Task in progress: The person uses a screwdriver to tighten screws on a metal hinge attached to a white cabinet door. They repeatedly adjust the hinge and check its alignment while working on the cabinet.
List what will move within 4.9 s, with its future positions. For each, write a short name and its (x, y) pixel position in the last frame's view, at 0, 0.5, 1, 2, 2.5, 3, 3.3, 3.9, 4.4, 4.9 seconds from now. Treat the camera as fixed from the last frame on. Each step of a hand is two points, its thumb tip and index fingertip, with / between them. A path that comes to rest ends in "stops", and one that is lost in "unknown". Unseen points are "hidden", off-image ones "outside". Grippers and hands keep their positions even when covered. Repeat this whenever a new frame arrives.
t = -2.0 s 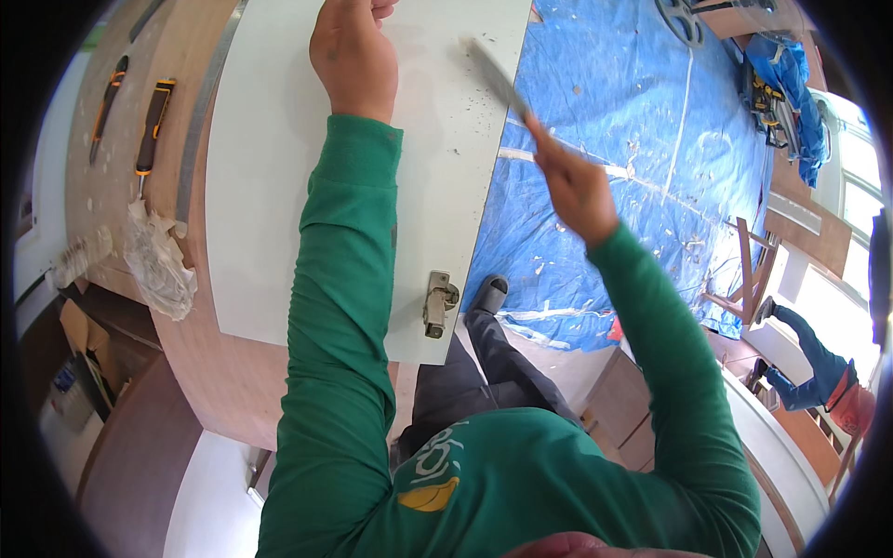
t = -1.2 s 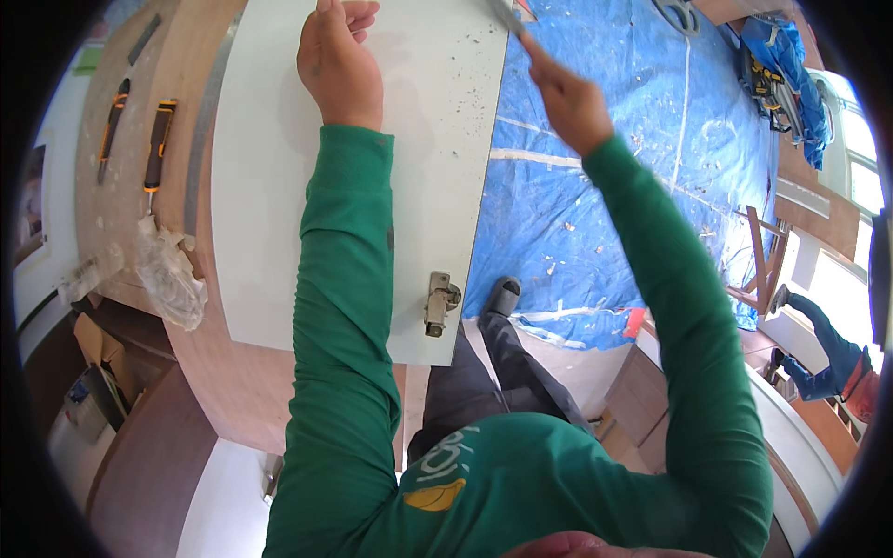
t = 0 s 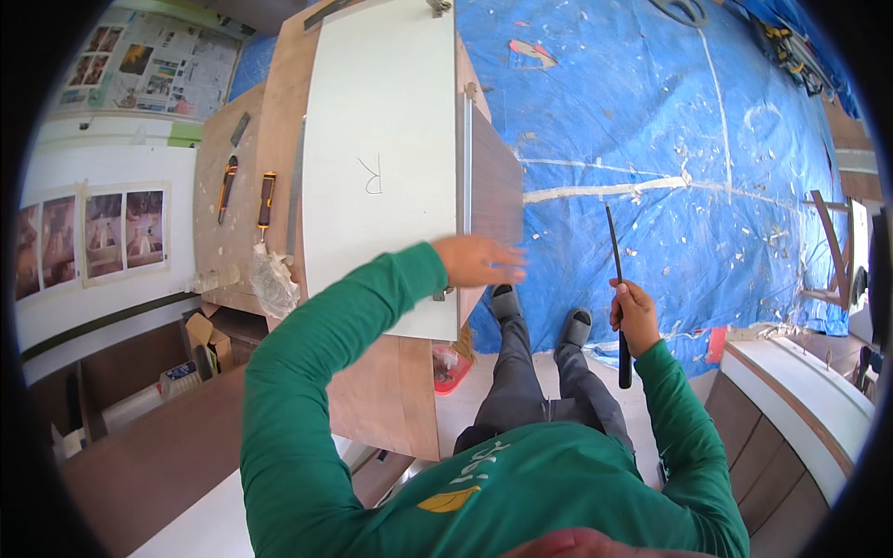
flat metal file with black handle: (621, 290) (569, 263) (504, 287) (486, 270) (489, 253) (468, 219) (470, 214) (484, 239) (481, 200) (482, 217)
left hand: (511, 275)/(512, 243) (441, 216)/(465, 195) (383, 216)/(355, 193) unknown
right hand: (619, 284)/(610, 280) (564, 245)/(550, 235) (520, 309)/(494, 282) (504, 284)/(475, 265) (507, 266)/(478, 245) (493, 242)/(462, 222) (493, 234)/(466, 214) (499, 253)/(471, 234) (496, 220)/(471, 194) (498, 237)/(472, 215)

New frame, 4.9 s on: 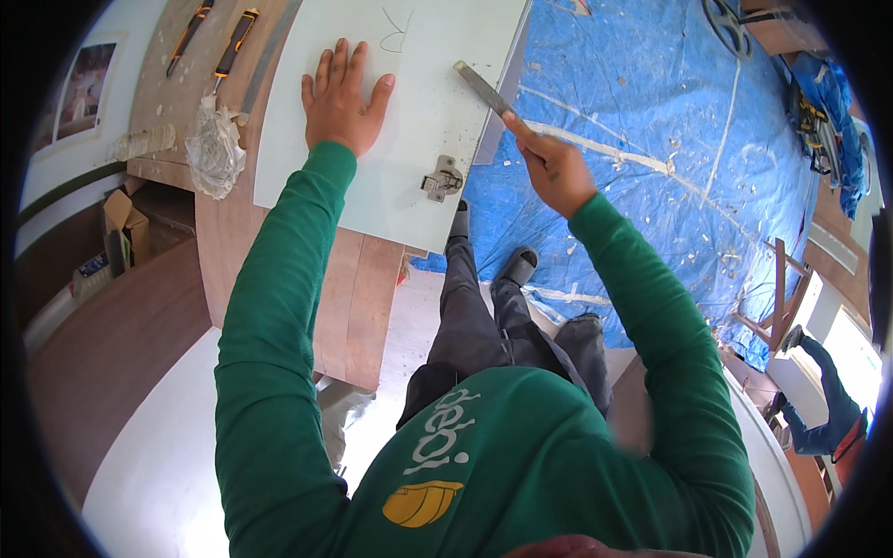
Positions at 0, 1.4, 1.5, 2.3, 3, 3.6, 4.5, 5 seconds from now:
flat metal file with black handle: (513, 123) (513, 102) (521, 73) (515, 90) (598, 220) (579, 153) (521, 111) (567, 43)
right hand: (521, 151)/(506, 116) (522, 128)/(507, 97) (527, 112)/(514, 79) (523, 108)/(510, 77) (589, 210)/(591, 197) (571, 187)/(580, 148) (532, 124)/(515, 90) (561, 62)/(563, 31)

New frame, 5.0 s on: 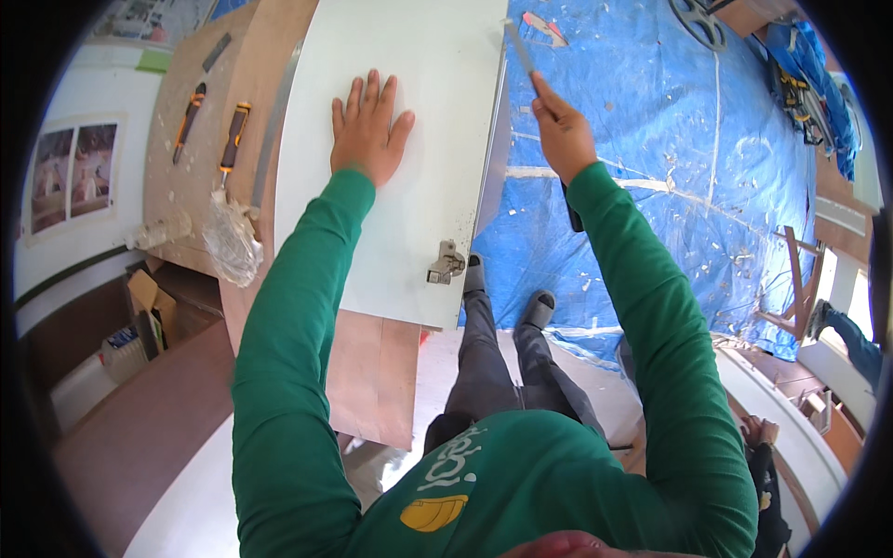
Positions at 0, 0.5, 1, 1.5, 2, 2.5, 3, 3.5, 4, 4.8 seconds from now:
flat metal file with black handle: (543, 100) (613, 345) (602, 358) (638, 358) (639, 359) (576, 316) (513, 282) (515, 279) (502, 292) (493, 259)
left hand: (414, 120)/(397, 77) (497, 63)/(499, 20) (486, 224)/(484, 214) (594, 336)/(618, 316) (495, 358)/(486, 340) (445, 319)/(411, 297) (369, 191)/(329, 171) (370, 197)/(329, 174) stops
right hand: (540, 121)/(537, 88) (608, 349)/(613, 331) (598, 353)/(596, 342) (635, 359)/(625, 353) (625, 360)/(625, 364) (570, 318)/(561, 298) (515, 289)/(501, 256) (508, 289)/(510, 253) (499, 297)/(493, 264) (493, 281)/(482, 252)

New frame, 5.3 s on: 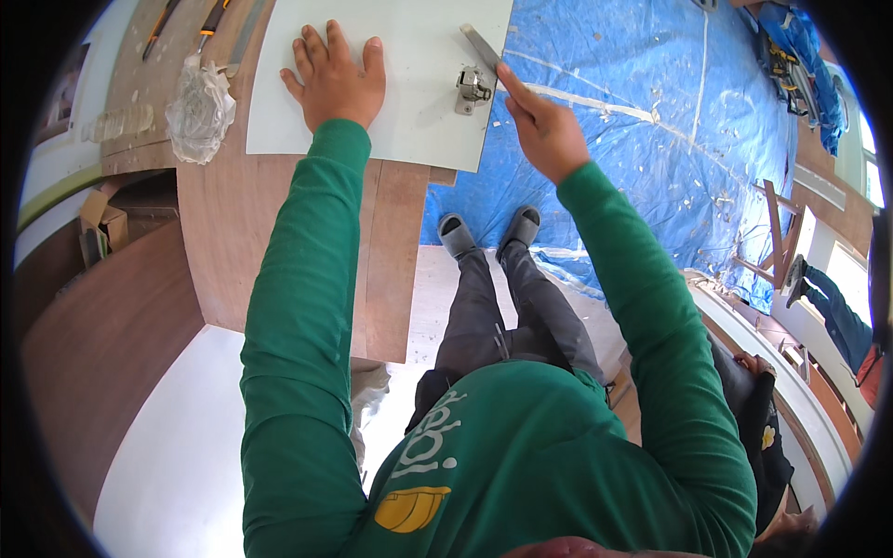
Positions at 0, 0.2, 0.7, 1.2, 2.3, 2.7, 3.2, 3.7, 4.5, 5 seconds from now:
flat metal file with black handle: (511, 81) (515, 96) (512, 92) (518, 81) (519, 34) outside (527, 95) (511, 109) outside (565, 35)
right hand: (512, 112)/(501, 73) (515, 122)/(502, 86) (515, 117)/(501, 80) (517, 107)/(507, 72) (524, 75)/(512, 38) outside (481, 78)/(541, 49) (520, 131)/(507, 90) outside (557, 31)/(543, 24)

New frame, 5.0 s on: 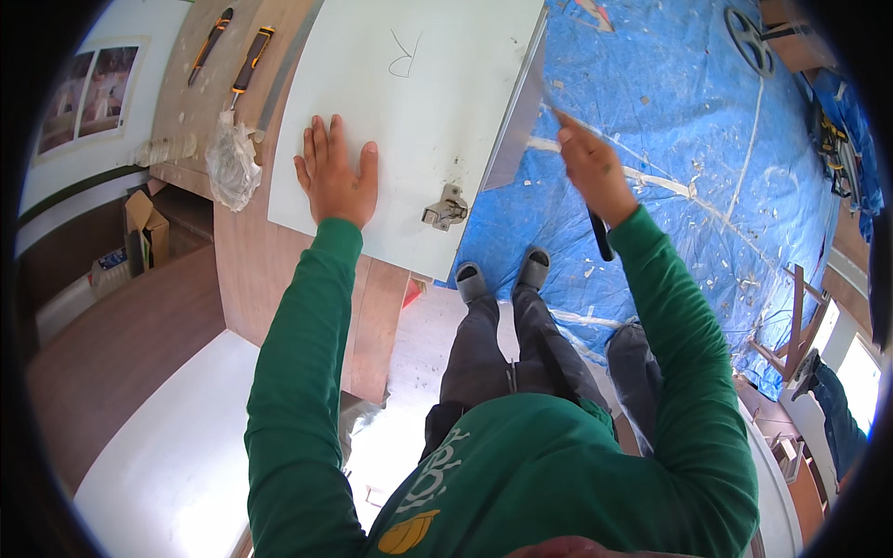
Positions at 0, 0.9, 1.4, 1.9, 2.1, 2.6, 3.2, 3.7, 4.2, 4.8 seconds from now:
flat metal file with black handle: (572, 137) (614, 91) (609, 323) (608, 339) (601, 333) (616, 335) (607, 332) (633, 358) (617, 348) (644, 285)
right hand: (561, 134)/(554, 119) (615, 54)/(585, 67) (599, 325)/(598, 324) (597, 343)/(603, 349) (589, 342)/(600, 352) (606, 350)/(605, 353) (597, 348)/(602, 351) (618, 371)/(621, 372) (603, 364)/(606, 364) (638, 302)/(639, 302)

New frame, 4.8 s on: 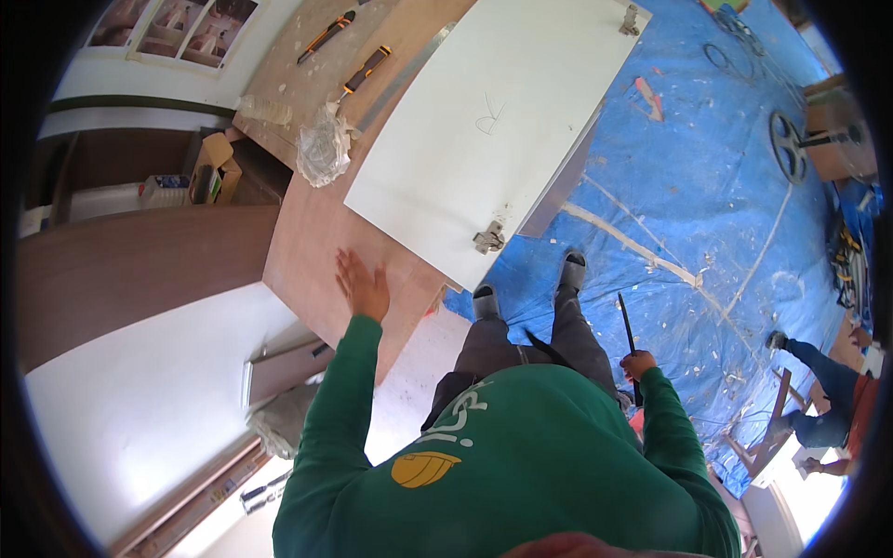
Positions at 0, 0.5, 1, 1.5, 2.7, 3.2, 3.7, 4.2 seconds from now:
flat metal file with black handle: (632, 350) (678, 329) (674, 326) (658, 325) (654, 359) (654, 338) (656, 324) (663, 311)
left hand: (383, 259)/(352, 242) (431, 196)/(403, 177) (437, 194)/(407, 175) (481, 164)/(456, 124) (608, 56)/(603, 24) (462, 105)/(426, 87) (610, 211)/(589, 163) (588, 300)/(572, 303)
right hand: (623, 363)/(624, 364) (668, 340)/(668, 342) (666, 338)/(666, 341) (650, 338)/(647, 340) (643, 367)/(642, 370) (643, 346)/(643, 349) (644, 331)/(644, 334) (647, 321)/(653, 327)

